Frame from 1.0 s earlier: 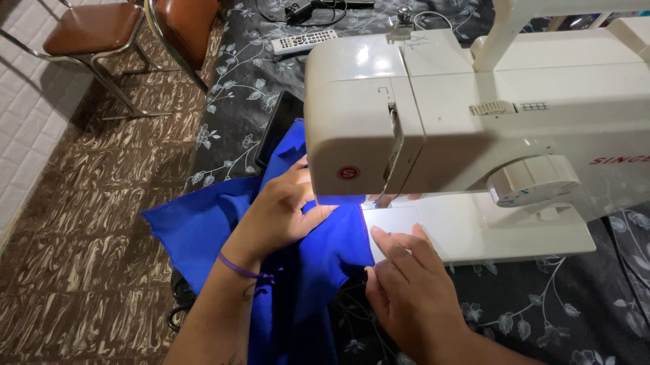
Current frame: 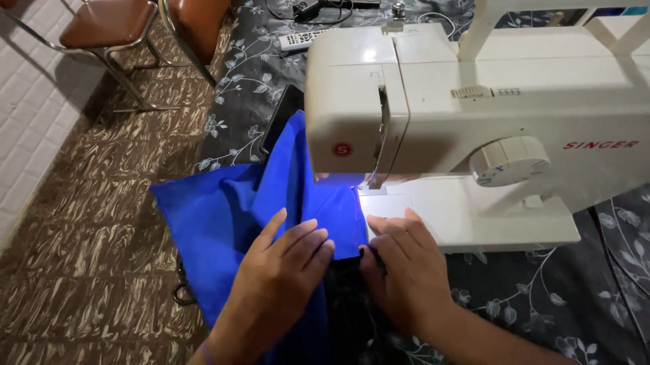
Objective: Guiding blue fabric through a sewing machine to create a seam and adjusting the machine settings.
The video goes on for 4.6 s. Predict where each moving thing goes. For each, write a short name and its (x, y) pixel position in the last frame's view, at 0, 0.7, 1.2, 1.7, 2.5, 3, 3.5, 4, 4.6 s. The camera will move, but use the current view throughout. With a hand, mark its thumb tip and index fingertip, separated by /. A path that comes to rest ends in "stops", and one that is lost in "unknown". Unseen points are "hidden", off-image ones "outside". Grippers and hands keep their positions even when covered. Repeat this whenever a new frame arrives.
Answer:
blue fabric: (259, 215) (257, 204) (257, 213) (253, 209) (253, 211) (252, 208) (253, 201) stops
left hand: (321, 258)/(332, 246) (313, 285)/(327, 229) (361, 260)/(359, 224) (360, 254)/(362, 217) (354, 247)/(359, 216) (351, 249)/(360, 215) (350, 241)/(357, 215) (342, 235)/(353, 215) (345, 239)/(356, 218)
right hand: (365, 249)/(370, 250) (363, 248)/(365, 243) (370, 248)/(370, 252) (364, 254)/(368, 261) (364, 270)/(365, 263) (394, 195)/(396, 189) (391, 186)/(396, 182) (404, 195)/(410, 194) (392, 192)/(404, 193)

